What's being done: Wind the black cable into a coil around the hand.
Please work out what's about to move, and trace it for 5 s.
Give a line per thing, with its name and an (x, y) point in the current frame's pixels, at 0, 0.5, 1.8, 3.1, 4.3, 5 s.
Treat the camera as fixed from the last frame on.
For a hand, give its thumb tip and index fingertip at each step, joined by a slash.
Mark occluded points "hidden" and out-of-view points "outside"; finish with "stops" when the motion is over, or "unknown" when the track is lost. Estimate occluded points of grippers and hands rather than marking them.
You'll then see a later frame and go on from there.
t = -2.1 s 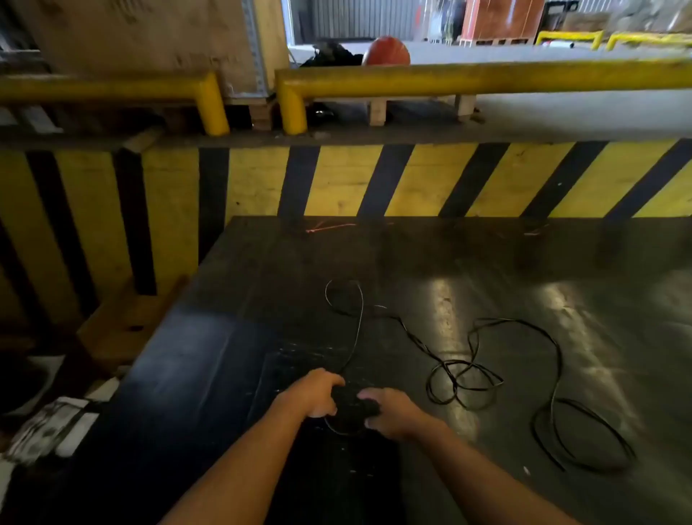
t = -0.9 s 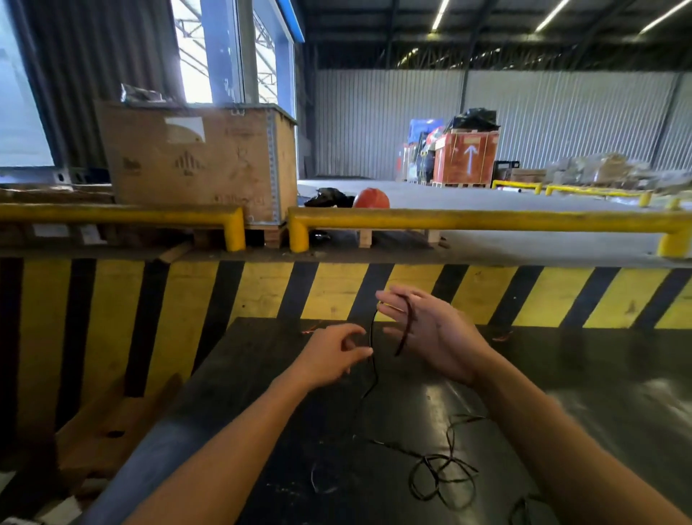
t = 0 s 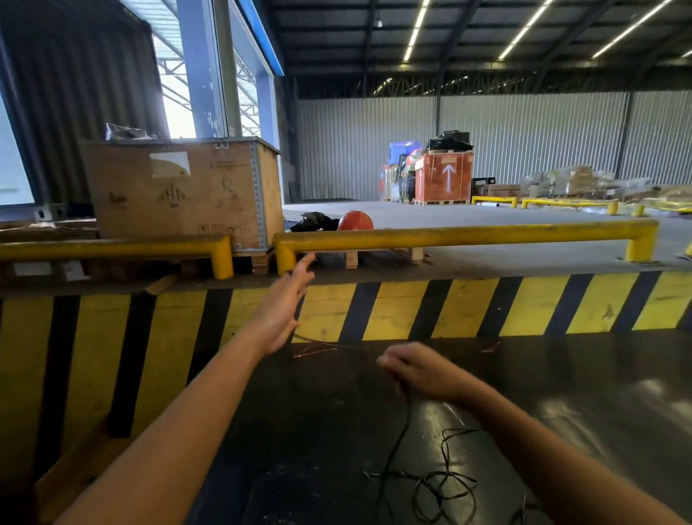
black cable: (411, 444) (366, 380) (369, 345) (340, 377) (336, 265) (349, 261)
left hand: (305, 260)/(312, 249) (333, 258)/(354, 244) (377, 300)/(417, 297) (362, 347)/(378, 355) (323, 230)/(341, 214) (332, 223)/(361, 210)
right hand: (378, 358)/(382, 375) (362, 394)/(366, 405) (389, 321)/(387, 329) (423, 273)/(425, 281) (372, 332)/(377, 350) (359, 357)/(367, 374)

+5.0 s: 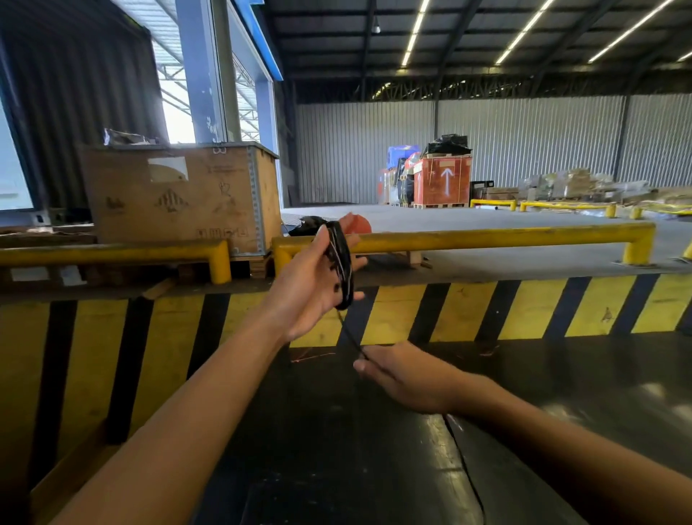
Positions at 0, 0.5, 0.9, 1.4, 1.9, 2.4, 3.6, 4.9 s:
black cable: (342, 266) (362, 341) (325, 274) (349, 309) (331, 333) (378, 367) (397, 365) outside
left hand: (325, 229)/(354, 216) (371, 298)/(407, 302) (316, 239)/(336, 227) (348, 261)/(393, 263) (350, 305)/(364, 302) (383, 319)/(430, 327) (372, 291)/(391, 321) outside
right hand: (352, 364)/(361, 381) (400, 275)/(404, 287) (364, 326)/(369, 345) (402, 303)/(404, 329) (368, 353)/(375, 369) (389, 322)/(378, 340) (412, 338)/(400, 328) outside

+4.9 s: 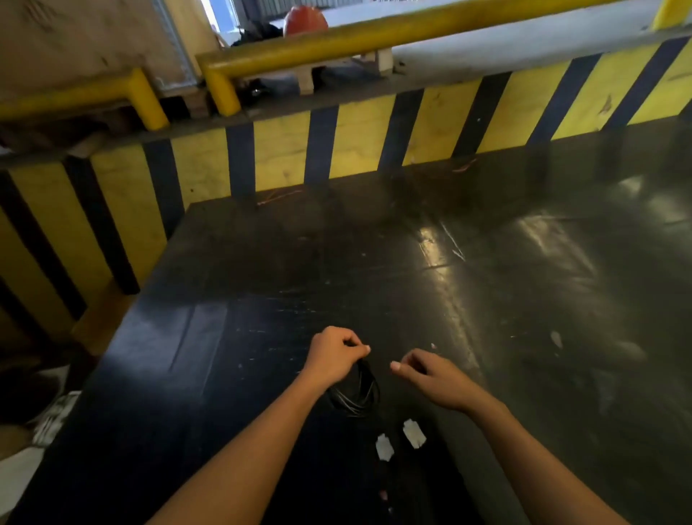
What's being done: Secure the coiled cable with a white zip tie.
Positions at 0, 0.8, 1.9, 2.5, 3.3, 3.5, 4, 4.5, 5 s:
black cable: (355, 390) (319, 412) (349, 210) (349, 202) (369, 170) (366, 173) (364, 170) (374, 164) (370, 211)
black strap tie with white tab: (384, 447) (376, 384) (390, 119) (399, 108) (415, 72) (391, 68) (372, 61) (381, 53) (384, 135)
left hand: (370, 345)/(367, 352) (342, 367)/(340, 372) (383, 142)/(393, 154) (389, 132)/(397, 147) (374, 72)/(379, 44) (373, 75)/(382, 51) (361, 80)/(371, 75) (363, 79)/(375, 79) (371, 142)/(378, 161)
right hand: (389, 365)/(399, 372) (369, 379)/(373, 372) (391, 119)/(391, 97) (397, 127)/(379, 135) (429, 78)/(416, 85) (406, 78)/(387, 97) (378, 94)/(388, 41) (383, 95)/(374, 95) (381, 156)/(379, 153)

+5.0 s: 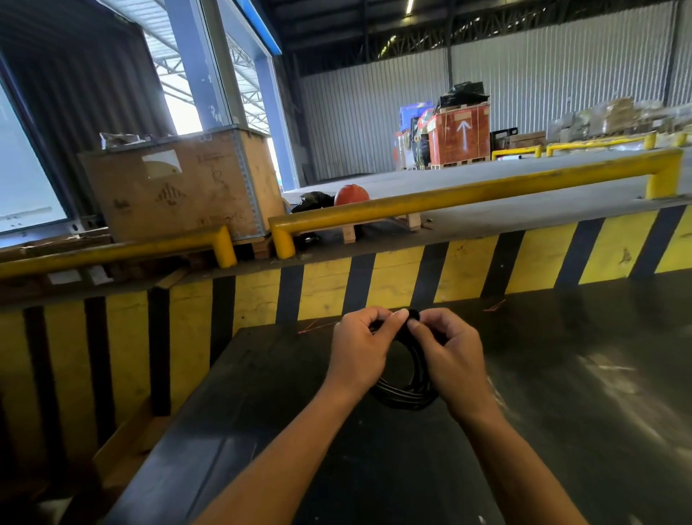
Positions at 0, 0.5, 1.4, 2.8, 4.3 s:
black cable: (402, 366) (395, 461) outside (381, 446) (374, 389)
black strap tie with white tab: (412, 316) (412, 421) hidden (394, 475) (378, 430)
black strap tie with white tab: hidden outside outside (371, 400) (380, 360)
left hand: (402, 311)/(408, 324) (386, 471)/(388, 456) outside (393, 398)/(394, 423) (365, 372)/(372, 353)
right hand: (411, 321)/(409, 319) (416, 421)/(423, 411) outside (407, 389)/(408, 397) (421, 361)/(429, 365)

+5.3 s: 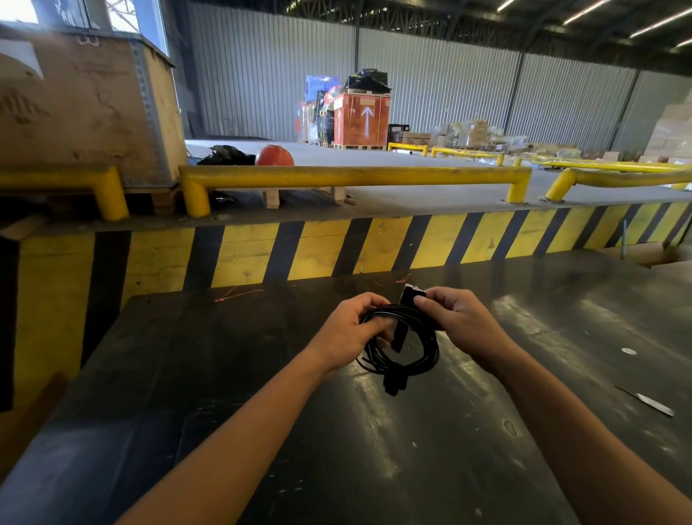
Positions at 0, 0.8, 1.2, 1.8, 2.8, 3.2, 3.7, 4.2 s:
black cable: (398, 340) (408, 347) (396, 337) (387, 348) (393, 348) (394, 358) (380, 397) (355, 406)
black strap tie with white tab: (395, 381) (400, 385) (396, 372) (398, 378) (397, 386) (400, 396) (380, 437) hidden
black strap tie with white tab: (408, 304) (410, 308) (397, 306) (390, 317) (401, 311) (406, 318) (387, 362) (367, 397)
left hand: (389, 319)/(396, 309) (399, 322)/(406, 306) (387, 311)/(392, 297) (381, 323)/(387, 315) (384, 328)/(389, 303) (389, 342)/(394, 309) (377, 383)/(380, 351) (349, 398)/(357, 407)
right hand: (415, 299)/(407, 308) (414, 294)/(413, 299) (409, 338)/(398, 315) (387, 347)/(391, 327) (398, 323)/(397, 327) (408, 323)/(405, 333) (390, 357)/(390, 349) (369, 387)/(367, 378)

